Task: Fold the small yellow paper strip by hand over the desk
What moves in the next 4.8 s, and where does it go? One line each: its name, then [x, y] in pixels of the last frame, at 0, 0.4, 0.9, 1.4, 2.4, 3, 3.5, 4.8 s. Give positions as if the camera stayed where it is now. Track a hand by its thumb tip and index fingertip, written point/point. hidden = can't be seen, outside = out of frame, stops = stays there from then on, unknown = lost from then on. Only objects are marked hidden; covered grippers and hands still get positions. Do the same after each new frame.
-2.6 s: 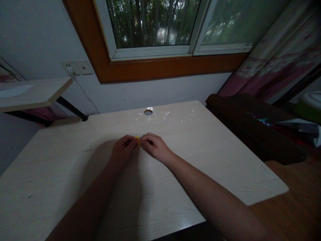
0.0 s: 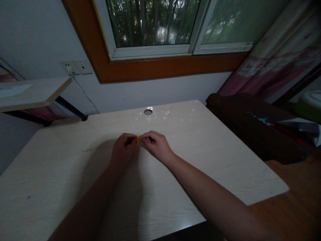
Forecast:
left hand: [136, 140]/[136, 137] [137, 141]/[138, 140] [136, 139]/[136, 139] [135, 139]/[136, 138] [136, 139]/[135, 138] [136, 139]/[137, 139] [138, 140]/[139, 141] [141, 142]/[141, 145]

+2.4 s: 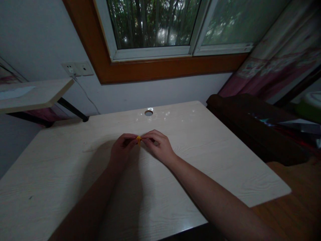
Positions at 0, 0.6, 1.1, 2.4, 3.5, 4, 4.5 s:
small yellow paper strip: [139, 139] [140, 142] [140, 143] [144, 139] [145, 144] [143, 145] [142, 145]
left hand: [137, 140]/[135, 139] [137, 140]/[138, 140] [139, 141]/[140, 142] [141, 143]/[142, 146] [141, 148]/[145, 145] [140, 146]/[142, 145] [140, 145]/[139, 143]

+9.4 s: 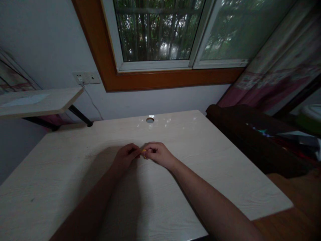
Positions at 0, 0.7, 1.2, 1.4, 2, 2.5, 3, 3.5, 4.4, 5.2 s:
right hand: [143, 153]/[144, 155] [143, 152]/[143, 153] [146, 148]/[142, 142] [145, 149]/[142, 142] [144, 147]/[143, 147] [145, 146]/[145, 148] [147, 149]/[148, 143] [148, 152]/[144, 152] [147, 152]/[143, 149] [146, 151]/[144, 150]

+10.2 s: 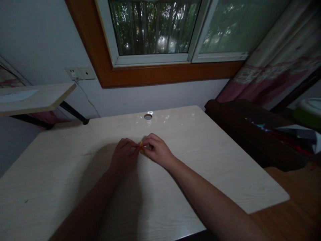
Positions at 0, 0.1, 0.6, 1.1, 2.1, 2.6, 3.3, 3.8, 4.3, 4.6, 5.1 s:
right hand: [143, 149]/[142, 147] [143, 149]/[142, 148] [142, 150]/[142, 150] [144, 148]/[141, 147] [142, 148]/[141, 146] [144, 148]/[142, 146] [143, 148]/[142, 147] [143, 149]/[142, 146] [143, 146]/[143, 145] [144, 143]/[144, 143] [144, 142]/[145, 143]

